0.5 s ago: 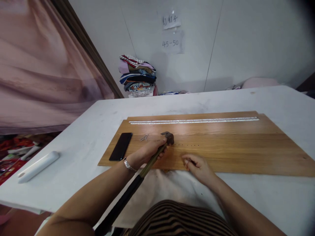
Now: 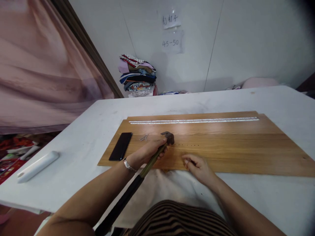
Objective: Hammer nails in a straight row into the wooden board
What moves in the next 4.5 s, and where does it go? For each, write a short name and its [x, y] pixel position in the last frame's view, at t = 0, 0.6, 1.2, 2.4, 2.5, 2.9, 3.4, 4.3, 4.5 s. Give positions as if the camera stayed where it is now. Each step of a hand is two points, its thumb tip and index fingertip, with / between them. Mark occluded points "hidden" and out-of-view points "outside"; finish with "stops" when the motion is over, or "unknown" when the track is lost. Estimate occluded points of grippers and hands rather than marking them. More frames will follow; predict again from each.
claw hammer with yellow and black handle: [142, 174] [142, 175] [142, 175] [142, 173] [143, 173] [142, 174] [142, 175] [146, 165] [163, 151]
left hand: [167, 139]/[169, 146] [167, 139]/[169, 146] [167, 139]/[169, 146] [167, 138]/[170, 145] [168, 137]/[169, 144] [167, 139]/[169, 146] [167, 139]/[169, 146] [167, 125]/[170, 132] [169, 108]/[174, 116]
right hand: [186, 161]/[181, 162] [186, 161]/[181, 161] [186, 161]/[181, 161] [186, 162]/[181, 161] [186, 162]/[181, 161] [186, 162]/[181, 161] [186, 162]/[181, 161] [186, 161]/[181, 159] [189, 157]/[185, 154]

